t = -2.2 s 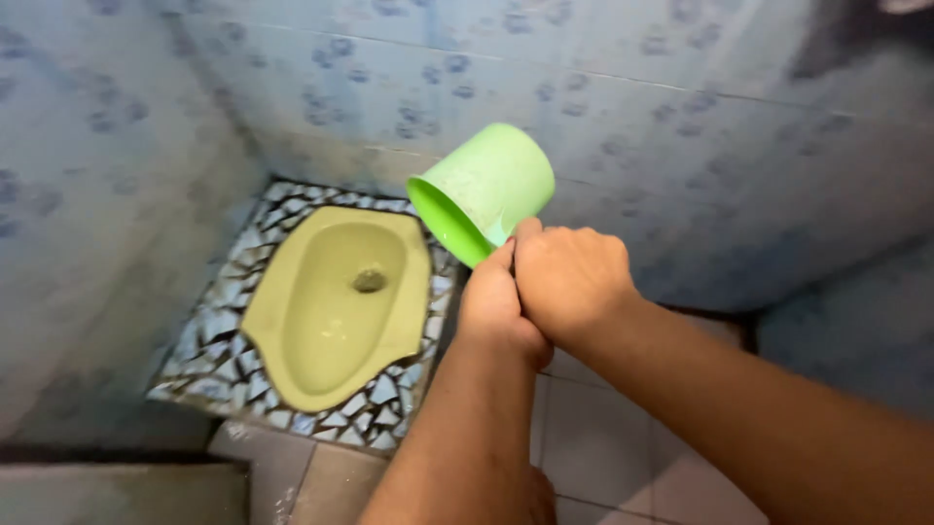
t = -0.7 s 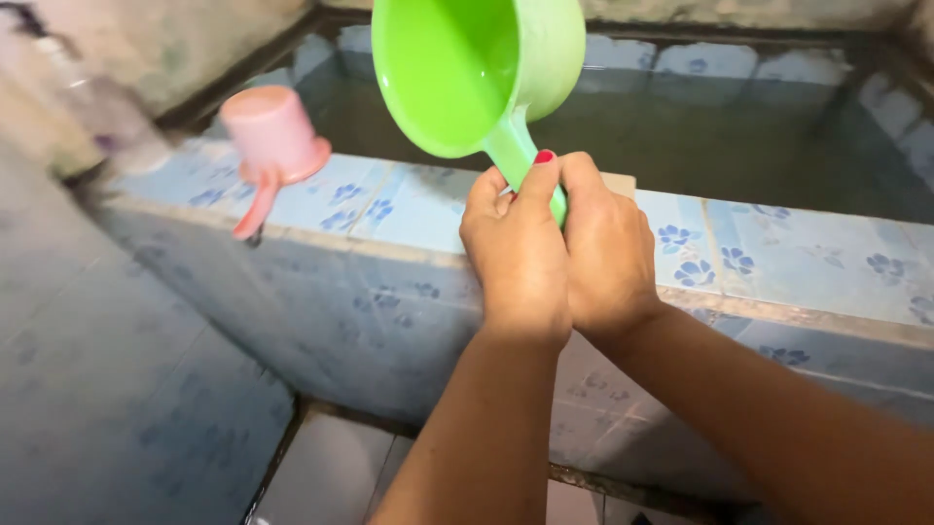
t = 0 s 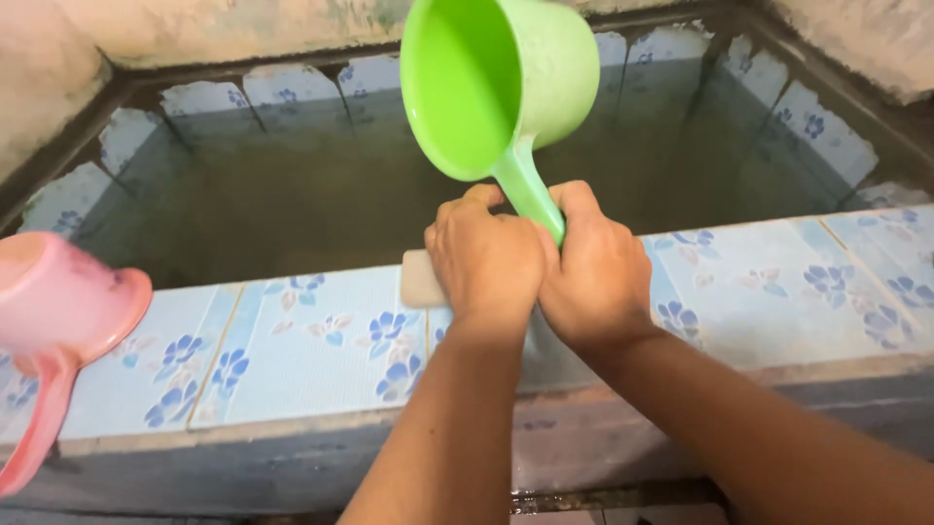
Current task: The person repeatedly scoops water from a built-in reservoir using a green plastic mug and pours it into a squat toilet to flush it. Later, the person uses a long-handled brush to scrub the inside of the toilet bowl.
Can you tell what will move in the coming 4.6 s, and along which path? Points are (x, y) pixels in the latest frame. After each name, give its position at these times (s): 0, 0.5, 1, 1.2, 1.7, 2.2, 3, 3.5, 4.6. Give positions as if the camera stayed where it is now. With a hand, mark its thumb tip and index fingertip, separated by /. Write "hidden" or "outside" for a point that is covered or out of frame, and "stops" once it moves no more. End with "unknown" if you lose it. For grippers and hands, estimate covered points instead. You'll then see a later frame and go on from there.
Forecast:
green plastic dipper mug: (501, 95) (523, 171) (472, 206) (450, 200) (330, 148) outside hidden hidden hidden
beige rectangular scrub brush: (445, 277) (510, 298) (496, 298) (498, 299) (470, 332) outside outside outside hidden
left hand: (504, 218)/(505, 194) (560, 305)/(506, 260) (539, 306)/(487, 275) (524, 294)/(488, 269) (519, 314)/(469, 314) (394, 507)/(366, 509) outside unknown
right hand: (527, 225)/(547, 210) (547, 217)/(561, 211) (506, 233)/(512, 230) (486, 202)/(496, 217) (411, 165)/(415, 190) (129, 442)/(209, 477) outside unknown

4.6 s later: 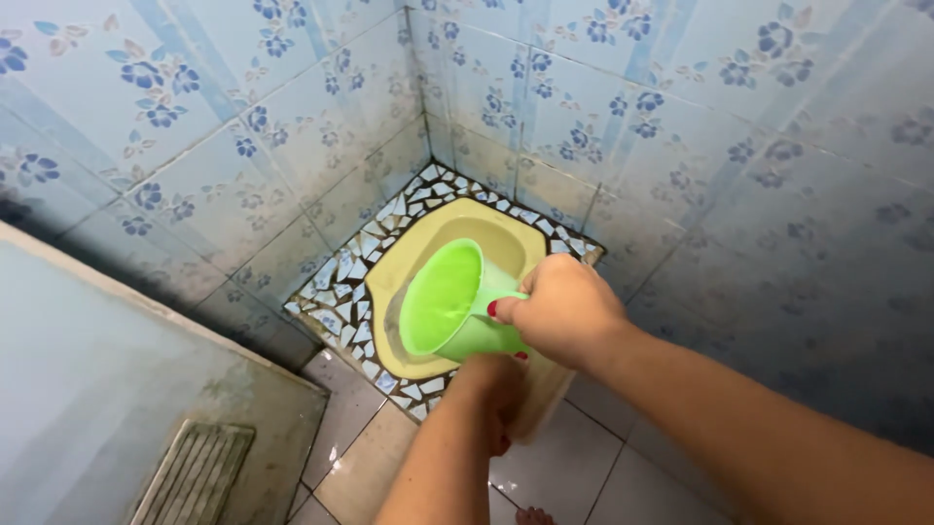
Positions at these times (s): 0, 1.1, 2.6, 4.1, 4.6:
green plastic dipper mug: (461, 303) (353, 157) (623, 187) outside outside
beige rectangular scrub brush: (537, 397) (406, 255) (578, 291) (826, 447) outside
left hand: (521, 348)/(525, 361) (428, 207)/(441, 229) (605, 278)/(564, 306) (882, 461)/(788, 443) outside
right hand: (498, 313)/(525, 317) (376, 164)/(410, 160) (632, 220)/(659, 223) outside outside

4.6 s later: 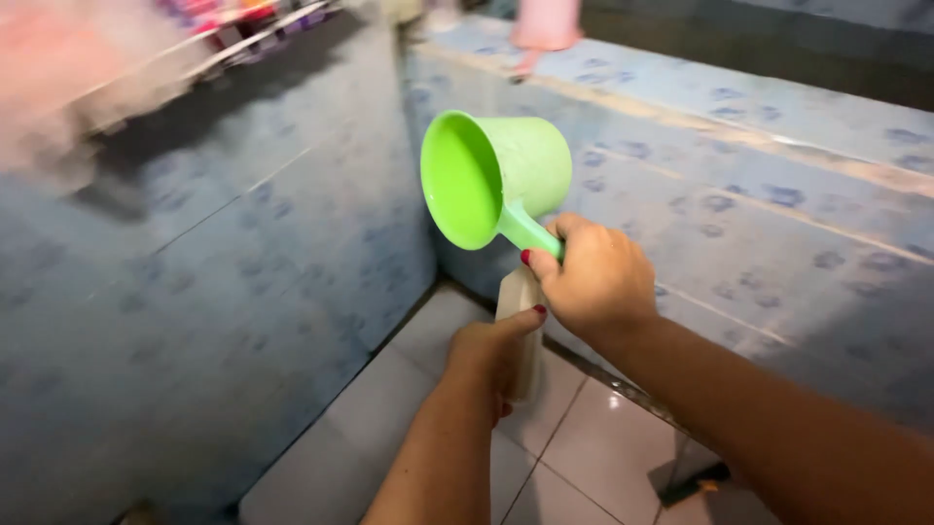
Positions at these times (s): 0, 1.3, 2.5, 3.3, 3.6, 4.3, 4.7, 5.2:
green plastic dipper mug: (496, 178) outside outside outside (831, 48) (792, 38) outside outside
beige rectangular scrub brush: (520, 332) outside outside stops
left hand: (545, 310)/(520, 345) outside outside (810, 3)/(801, 17) (828, 75)/(841, 90) (827, 37)/(839, 61) outside outside
right hand: (533, 254)/(548, 249) outside outside (767, 39)/(790, 45) (830, 96)/(832, 103) (813, 64)/(798, 83) outside outside

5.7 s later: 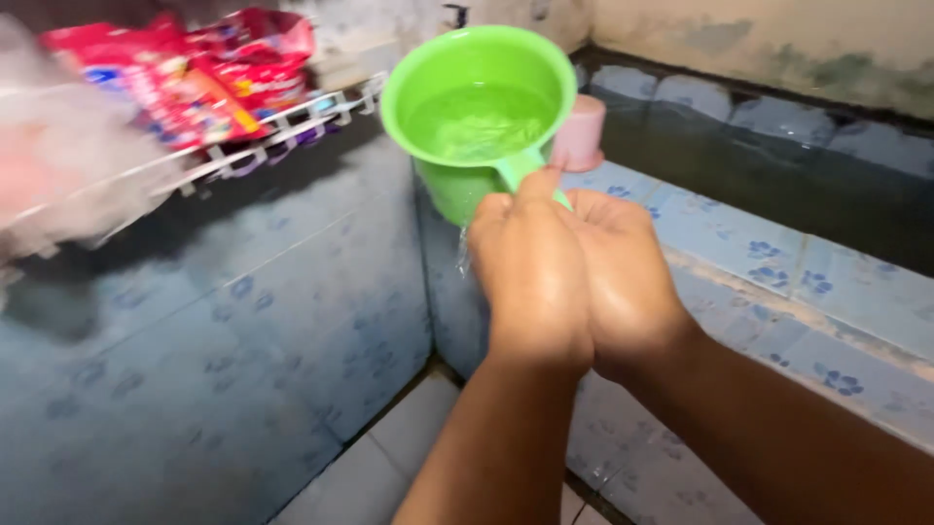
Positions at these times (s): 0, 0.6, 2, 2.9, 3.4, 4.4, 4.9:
green plastic dipper mug: (480, 124) outside hidden hidden hidden outside outside
left hand: (548, 175)/(557, 186) outside/(181, 524) outside unknown
right hand: (535, 201)/(514, 229) outside unknown

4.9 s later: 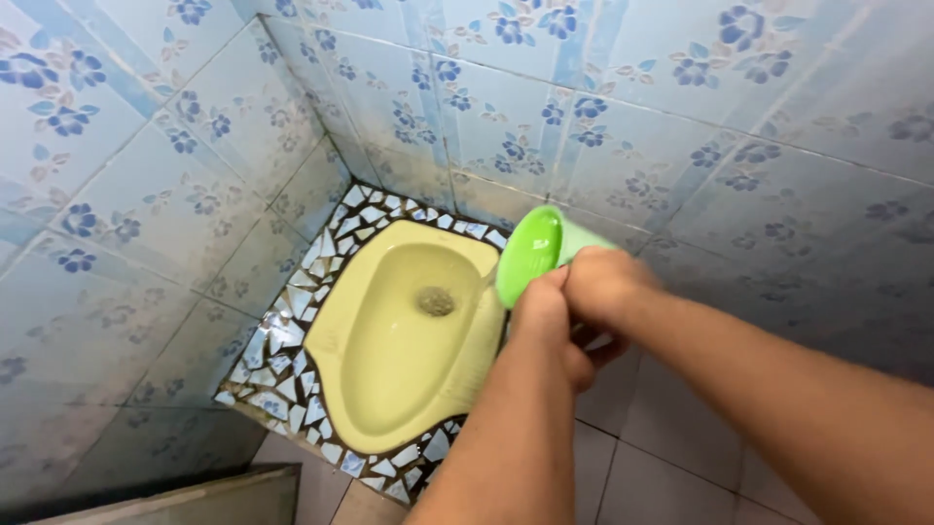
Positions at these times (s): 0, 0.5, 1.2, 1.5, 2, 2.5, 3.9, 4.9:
green plastic dipper mug: (547, 255) (531, 159) (441, 217) (316, 149) (335, 198) (474, 285) hidden hidden
left hand: (562, 270)/(577, 291) (514, 206)/(553, 207) (431, 248)/(469, 253) (317, 227)/(364, 222) (332, 249)/(369, 257) (506, 331)/(540, 334) unknown
right hand: (572, 299)/(574, 309) (537, 213)/(550, 213) (465, 266)/(474, 265) (368, 218)/(381, 204) (365, 261)/(395, 256) (508, 361)/(507, 377) unknown

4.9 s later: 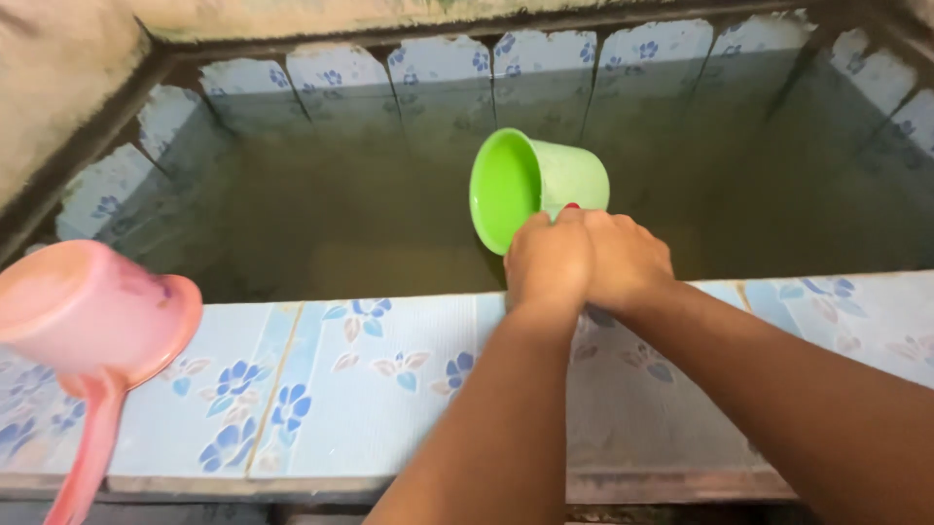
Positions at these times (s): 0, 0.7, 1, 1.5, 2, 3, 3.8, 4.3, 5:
green plastic dipper mug: (536, 190) (517, 211) (552, 210) (539, 202) (540, 220) (509, 176) (220, 236) outside outside
left hand: (565, 209)/(549, 224) (570, 216)/(552, 246) (569, 215)/(556, 258) (581, 229)/(556, 274) (562, 250)/(553, 282) (553, 241)/(554, 255) (413, 280)/(405, 256) outside outside
right hand: (553, 263)/(571, 249) (562, 274)/(569, 260) (585, 262)/(598, 259) (580, 268)/(587, 260) (570, 277)/(578, 269) (570, 230)/(590, 221) (364, 353)/(363, 342) outside outside

